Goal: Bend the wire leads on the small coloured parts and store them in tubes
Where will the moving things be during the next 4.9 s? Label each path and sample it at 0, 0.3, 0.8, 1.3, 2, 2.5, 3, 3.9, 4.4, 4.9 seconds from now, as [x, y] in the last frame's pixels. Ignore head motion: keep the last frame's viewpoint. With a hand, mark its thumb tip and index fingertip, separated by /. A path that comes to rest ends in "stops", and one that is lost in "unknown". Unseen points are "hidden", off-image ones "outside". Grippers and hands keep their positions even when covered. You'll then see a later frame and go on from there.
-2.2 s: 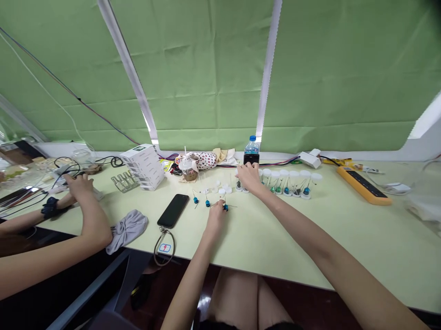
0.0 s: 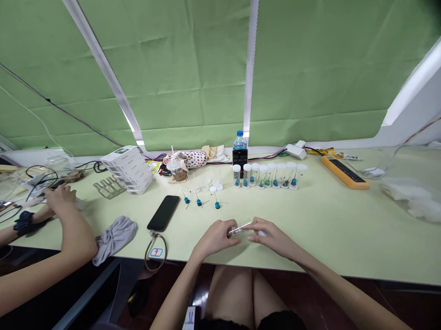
clear plastic tube: [238, 230] [239, 233] [240, 223] [227, 217] [211, 208] [218, 218] [225, 216] [235, 212] [277, 192] [313, 176]
white tube cap: [261, 234] [261, 235] [264, 226] hidden hidden [246, 209] [258, 225] [255, 208] hidden hidden
black part with wire lead: [231, 234] [233, 235] [239, 221] [245, 208] [234, 202] stops
left hand: [239, 243]/[236, 237] [238, 240]/[237, 238] [232, 227]/[234, 223] [225, 224]/[222, 222] [207, 207]/[217, 206] [217, 214]/[224, 215] [236, 216]/[233, 211] [239, 215]/[237, 209] [265, 221]/[266, 209] [272, 229]/[264, 209]
right hand: [248, 238]/[241, 232] [248, 237]/[241, 237] [251, 222]/[249, 227] [265, 201]/[263, 205] [234, 191]/[234, 194] [239, 205]/[235, 204] [249, 215]/[244, 216] [244, 209]/[241, 202] unknown

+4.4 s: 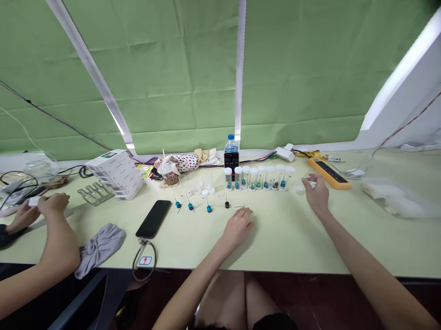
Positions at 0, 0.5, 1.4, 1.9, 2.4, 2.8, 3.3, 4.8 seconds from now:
clear plastic tube: [267, 196] [300, 179] stops
clear plastic tube: [286, 181] [286, 181] [280, 209] [273, 239] [243, 228] [250, 224] [258, 211] [233, 184]
white tube cap: [290, 170] [290, 170] [287, 196] [277, 199] [268, 201] [311, 190] [314, 186] [314, 186]
blue part with wire lead: [283, 184] [283, 184] [275, 215] [267, 249] [241, 234] [249, 230] hidden [275, 204]
left hand: [255, 224]/[256, 212] [263, 232]/[255, 211] [286, 218]/[278, 200] [283, 257]/[285, 244] [249, 222]/[251, 224] [255, 218]/[257, 218] [250, 214]/[252, 211] [243, 190]/[239, 182]

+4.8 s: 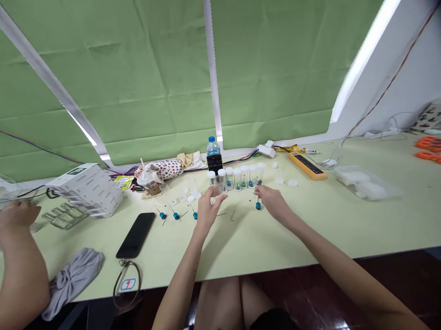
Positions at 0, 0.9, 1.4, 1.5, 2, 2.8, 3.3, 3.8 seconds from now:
clear plastic tube: [215, 191] [273, 206] [302, 179] [302, 180] hidden hidden hidden hidden
blue part with wire lead: [258, 205] [239, 204] stops
clear plastic tube: [260, 174] [260, 174] [260, 174] [260, 174] [260, 174] [267, 241] [255, 241] [243, 231]
black part with wire lead: [259, 182] [259, 182] [259, 182] [259, 182] [259, 182] [256, 217] [253, 247] [239, 234]
left hand: [225, 196]/[221, 188] [252, 233]/[241, 222] [252, 219]/[240, 212] [251, 218]/[240, 212] [231, 222]/[228, 221] [285, 240]/[277, 237] [261, 226]/[268, 234] [250, 212]/[259, 224]
right hand: [258, 194]/[257, 197] [274, 198]/[272, 196] [306, 172]/[311, 171] [306, 174]/[312, 170] [265, 170]/[262, 161] [270, 211]/[275, 222] [282, 191]/[281, 187] [264, 215]/[254, 219]

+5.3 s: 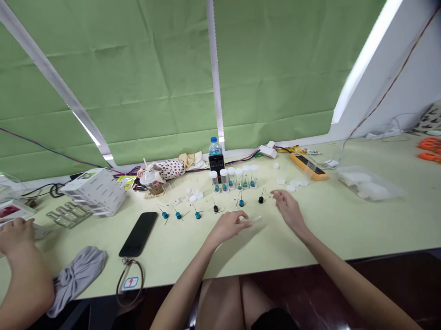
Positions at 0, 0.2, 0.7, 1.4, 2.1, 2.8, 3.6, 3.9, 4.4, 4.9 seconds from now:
clear plastic tube: [249, 220] [251, 214] [255, 199] [303, 192] hidden hidden hidden hidden hidden hidden
clear plastic tube: [254, 178] [254, 178] [254, 178] [254, 178] [254, 178] [265, 210] [256, 249] [246, 233] [258, 233] [258, 226]
white tube cap: [254, 168] [254, 168] [254, 168] [254, 168] [254, 168] [271, 178] [304, 199] [285, 226] [289, 230] [294, 234]
blue part with wire lead: [252, 183] [252, 183] [252, 183] [252, 183] [252, 183] [250, 211] [246, 263] [237, 241] [243, 233] [248, 225]
left hand: [253, 224]/[249, 222] [256, 217]/[257, 215] [251, 209]/[251, 200] [275, 228]/[270, 214] [282, 243]/[274, 218] [262, 220]/[263, 209] [259, 259]/[264, 253] [244, 215]/[257, 232] [264, 235]/[255, 233] [266, 236]/[258, 227]
right hand: [272, 195]/[268, 196] [268, 207]/[258, 218] [270, 208]/[268, 210] [295, 197]/[299, 191] [273, 176]/[270, 169] [269, 199]/[270, 205] [306, 195]/[293, 202] [277, 229]/[264, 220] [270, 240]/[262, 238] [279, 234]/[270, 228]

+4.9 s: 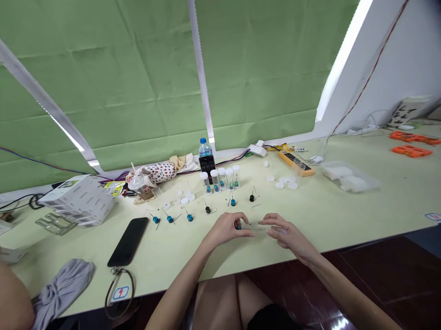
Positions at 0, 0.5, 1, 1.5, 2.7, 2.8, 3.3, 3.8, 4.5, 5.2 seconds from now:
clear plastic tube: [248, 225] [249, 225] [244, 219] hidden [257, 219] [262, 224] [309, 188] [305, 199] stops
white tube cap: [281, 231] [276, 236] [298, 202] hidden hidden [279, 223] hidden hidden hidden hidden
blue part with wire lead: [238, 225] [244, 226] [269, 204] [268, 195] stops
clear plastic tube: [236, 178] [236, 178] [236, 178] [236, 178] [236, 178] [236, 178] [236, 178] [236, 178] [237, 179] [239, 241]
white tube cap: [236, 168] [236, 168] [236, 168] [236, 168] [236, 168] [236, 168] [236, 168] [236, 168] [238, 169] [242, 198]
green part with wire lead: [236, 183] [236, 183] [236, 183] [236, 183] [236, 183] [236, 183] [236, 183] [236, 183] [236, 184] [223, 219]
left hand: [255, 235]/[248, 226] [256, 238]/[252, 224] [249, 227]/[243, 221] [250, 231]/[244, 221] [258, 215]/[257, 210] [265, 222]/[265, 213] [271, 241]/[272, 229] [270, 240]/[260, 216] [245, 216]/[247, 211] [246, 257]/[247, 239]
right hand: [267, 232]/[259, 227] [265, 235]/[256, 230] [284, 197]/[280, 199] [273, 186]/[270, 182] [271, 209]/[272, 203] [266, 220]/[264, 210] [303, 183]/[310, 179] [317, 191]/[317, 188] [242, 171]/[238, 168] [241, 212]/[246, 224]

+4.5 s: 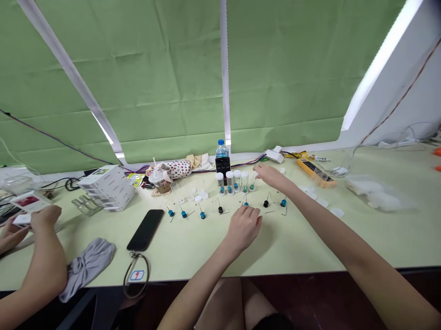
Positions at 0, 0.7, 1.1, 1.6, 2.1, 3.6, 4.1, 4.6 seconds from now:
clear plastic tube: [252, 182] [252, 243] [228, 245] [225, 250] [225, 253] [218, 212] [241, 208] [244, 195]
white tube cap: [254, 171] [258, 201] [263, 235] hidden hidden hidden hidden hidden
green part with wire lead: [252, 187] [237, 219] [220, 257] [220, 253] [220, 254] [248, 223] stops
left hand: [261, 218]/[263, 214] [260, 258]/[262, 242] [234, 240]/[241, 245] [234, 234]/[239, 252] [238, 243]/[233, 248] [232, 215]/[230, 208] [251, 214]/[247, 203] [250, 205]/[245, 189]
right hand: [259, 174]/[255, 171] [258, 214]/[262, 227] [260, 224]/[254, 228] [247, 258]/[236, 251] [245, 262]/[232, 253] [265, 208]/[259, 203] [242, 197]/[248, 206] [250, 189]/[250, 192]

